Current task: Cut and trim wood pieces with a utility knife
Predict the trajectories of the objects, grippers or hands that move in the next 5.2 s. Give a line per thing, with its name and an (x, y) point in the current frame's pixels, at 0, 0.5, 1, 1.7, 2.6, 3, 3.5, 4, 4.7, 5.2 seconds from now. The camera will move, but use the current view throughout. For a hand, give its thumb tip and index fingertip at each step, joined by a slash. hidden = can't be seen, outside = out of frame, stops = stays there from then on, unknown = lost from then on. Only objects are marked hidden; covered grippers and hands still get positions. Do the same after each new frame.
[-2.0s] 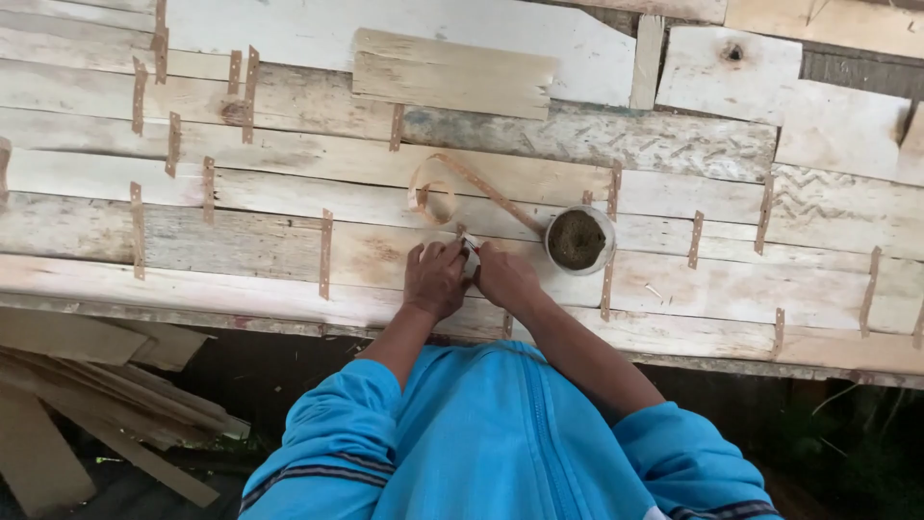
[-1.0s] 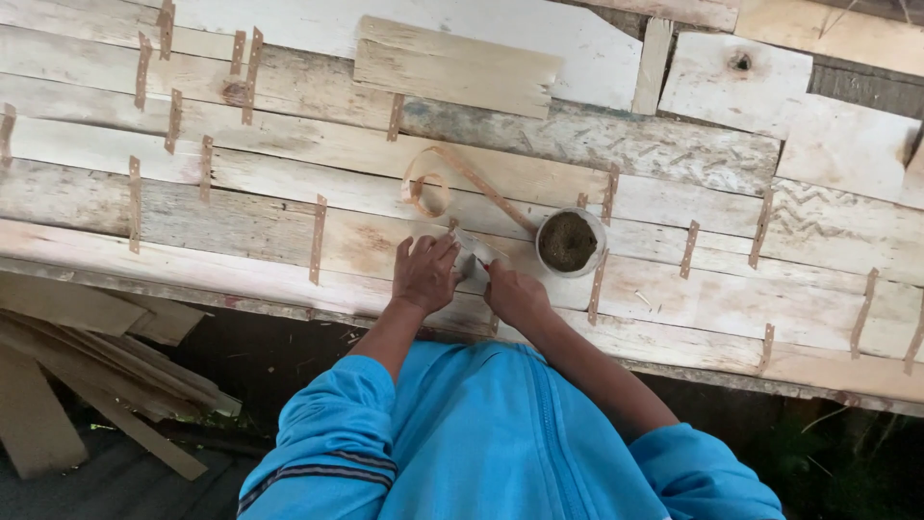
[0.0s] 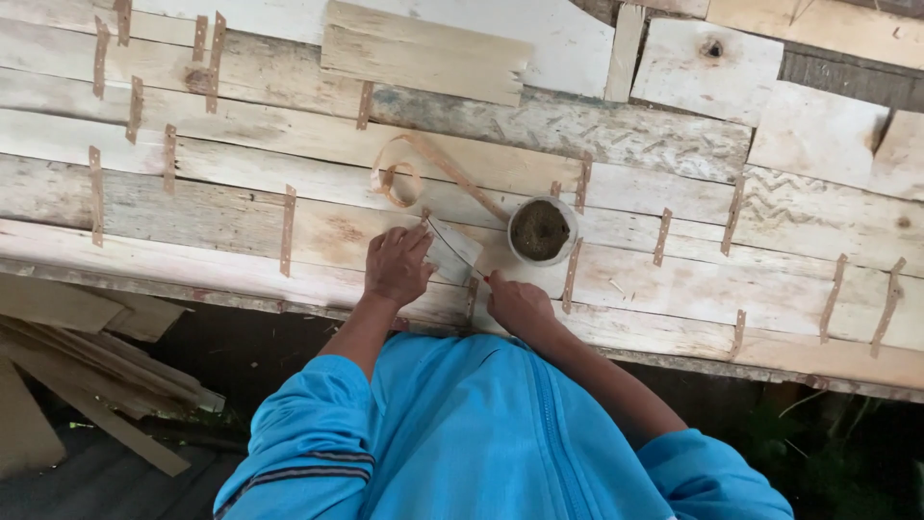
red utility knife: (485, 279) (494, 250) (487, 247) (524, 221) (649, 17) (647, 17) (644, 18) (644, 19) (645, 16) (639, 30)
small triangular veneer piece: (449, 261) (446, 252) (449, 250) (473, 193) (601, 4) (599, 6) (598, 10) (602, 4) stops
left hand: (430, 268)/(429, 238) (430, 246)/(423, 224) (434, 238)/(430, 223) (436, 189)/(445, 189) outside outside (560, 8)/(567, 8) (582, 42)/(584, 0) (587, 48)/(583, 3) (585, 49)/(583, 3)
right hand: (490, 298)/(497, 294) (482, 271)/(492, 270) (472, 257)/(481, 259) (499, 207)/(510, 207) (627, 14)/(636, 19) (622, 20)/(633, 21) (619, 22)/(632, 23) (620, 22)/(634, 23) (619, 17)/(632, 18) (622, 32)/(626, 29)

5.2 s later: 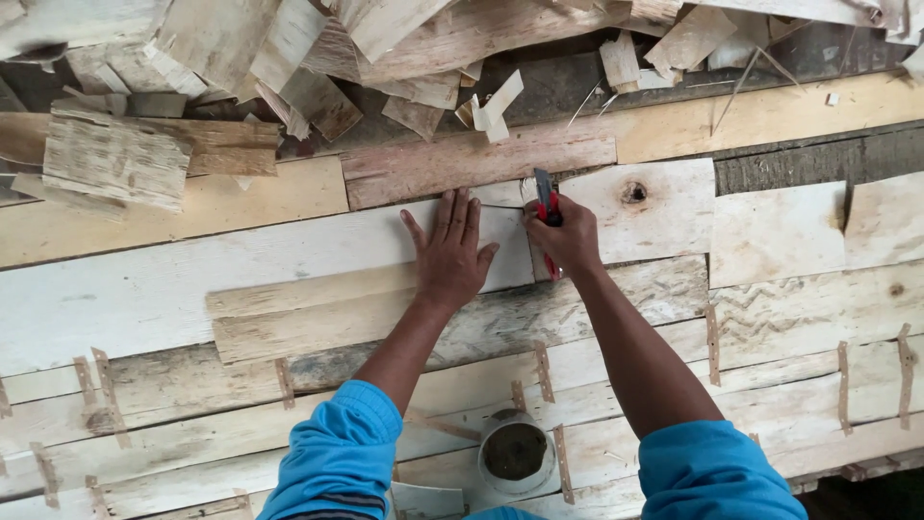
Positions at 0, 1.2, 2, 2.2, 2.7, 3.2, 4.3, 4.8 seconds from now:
left hand: (496, 244)/(477, 200) (498, 246)/(474, 200) (480, 235)/(450, 200) (474, 226)/(443, 195) (459, 217)/(444, 193) (455, 219)/(445, 197) (452, 210)/(445, 187) (455, 204)/(455, 199)
right hand: (530, 220)/(533, 213) (529, 222)/(531, 210) (528, 223)/(530, 210) (528, 223)/(532, 210) (526, 224)/(530, 212) (526, 224)/(529, 212) (525, 216)/(535, 208) (521, 220)/(533, 188)

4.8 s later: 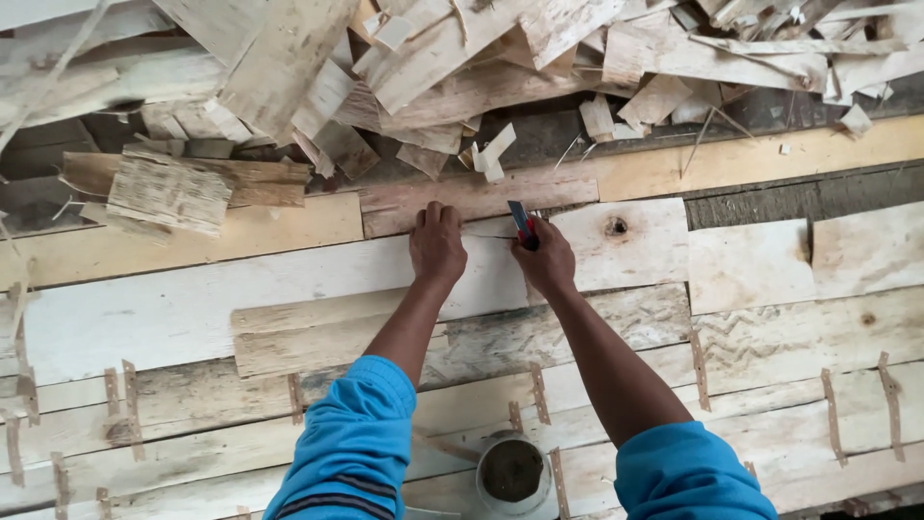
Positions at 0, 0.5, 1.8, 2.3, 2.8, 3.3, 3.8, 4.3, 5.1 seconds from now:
red utility knife: (527, 235) (524, 238) (421, 496) outside outside outside outside outside outside
small triangular veneer piece: (489, 227) (489, 235) (380, 497) outside outside outside outside outside outside
left hand: (456, 232)/(456, 228) (464, 245)/(463, 239) (360, 480)/(356, 467) outside outside outside outside outside outside
right hand: (514, 246)/(524, 218) (513, 249)/(521, 225) (391, 504)/(392, 486) outside outside outside outside outside outside

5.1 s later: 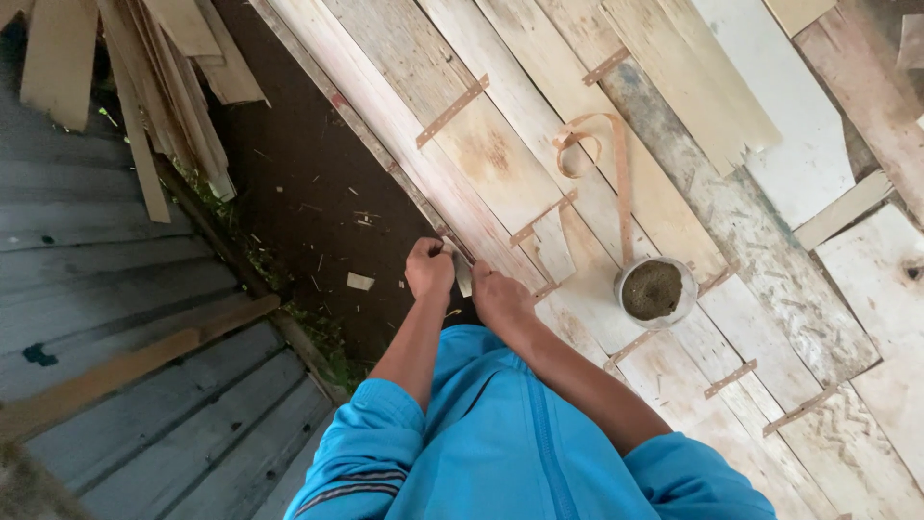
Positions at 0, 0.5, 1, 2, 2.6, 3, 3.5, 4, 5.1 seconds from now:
red utility knife: (471, 264) (475, 267) (458, 249) (454, 246) (459, 252) (466, 261) (470, 263) (474, 272) (480, 278)
right hand: (481, 285)/(485, 282) (482, 290)/(489, 290) (469, 271)/(473, 265) (469, 267)/(471, 259) (473, 274)/(473, 269) (479, 285)/(480, 281) (481, 289)/(484, 287) (486, 294)/(487, 295) (481, 297)/(491, 296)

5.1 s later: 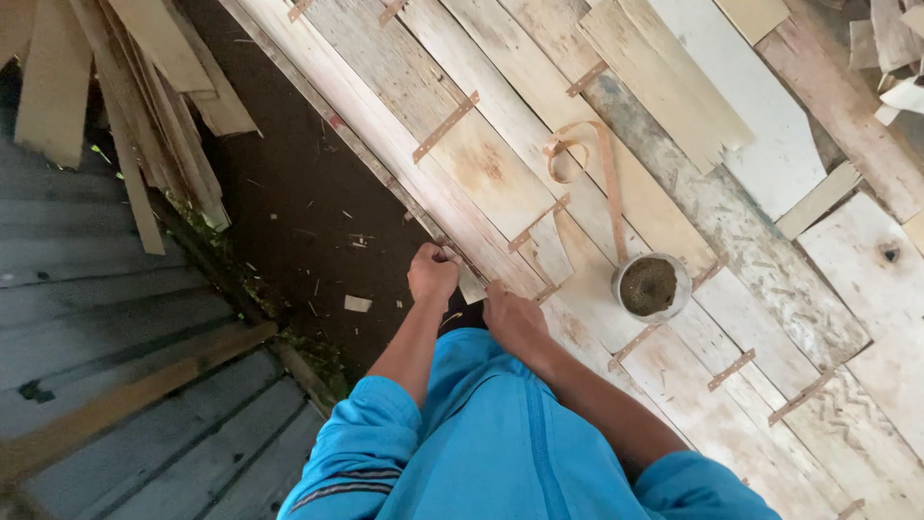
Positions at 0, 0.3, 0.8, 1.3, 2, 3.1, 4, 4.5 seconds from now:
red utility knife: (484, 285) (476, 277) (479, 279) (486, 288) (503, 293) (551, 221) (747, 214) (813, 210)
small triangular veneer piece: (469, 283) (466, 283) (468, 283) (470, 284) (442, 285) (519, 205) (723, 171) (817, 160)
left hand: (459, 261)/(448, 262) (461, 261)/(450, 262) (459, 260)/(448, 262) (458, 261)/(449, 262) (436, 267)/(435, 258) (543, 180)/(544, 172) (717, 142)/(720, 132) (799, 122)/(813, 117)
right hand: (486, 303)/(495, 302) (478, 296)/(488, 298) (482, 301)/(489, 300) (487, 305)/(495, 306) (488, 309)/(505, 299) (534, 198)/(535, 199) (731, 195)/(745, 186) (816, 186)/(814, 189)

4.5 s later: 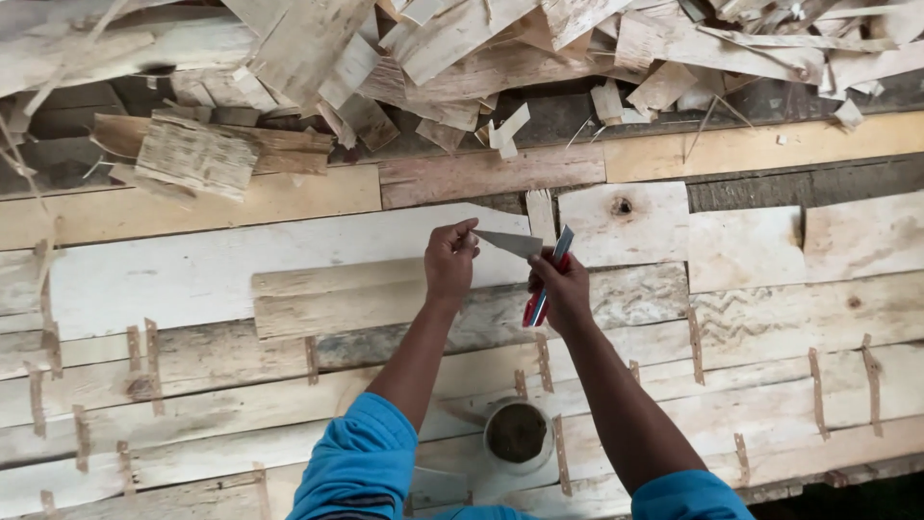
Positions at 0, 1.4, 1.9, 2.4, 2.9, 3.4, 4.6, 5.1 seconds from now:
red utility knife: (549, 274) (550, 216) (545, 215) (546, 212) (546, 209) (542, 207) (542, 209) (590, 226)
small triangular veneer piece: (511, 243) (509, 202) stops
left hand: (470, 234)/(474, 220) (489, 213)/(489, 197) (513, 224)/(517, 197) (513, 229)/(517, 202) (515, 232)/(521, 205) (507, 231)/(502, 198) (504, 239)/(497, 202) (514, 234)/(507, 193)
right hand: (531, 261)/(534, 256) (532, 214)/(539, 206) (533, 218)/(532, 207) (534, 216)/(534, 207) (529, 209)/(529, 203) (526, 203)/(534, 205) (526, 206)/(533, 208) (580, 198)/(585, 205)

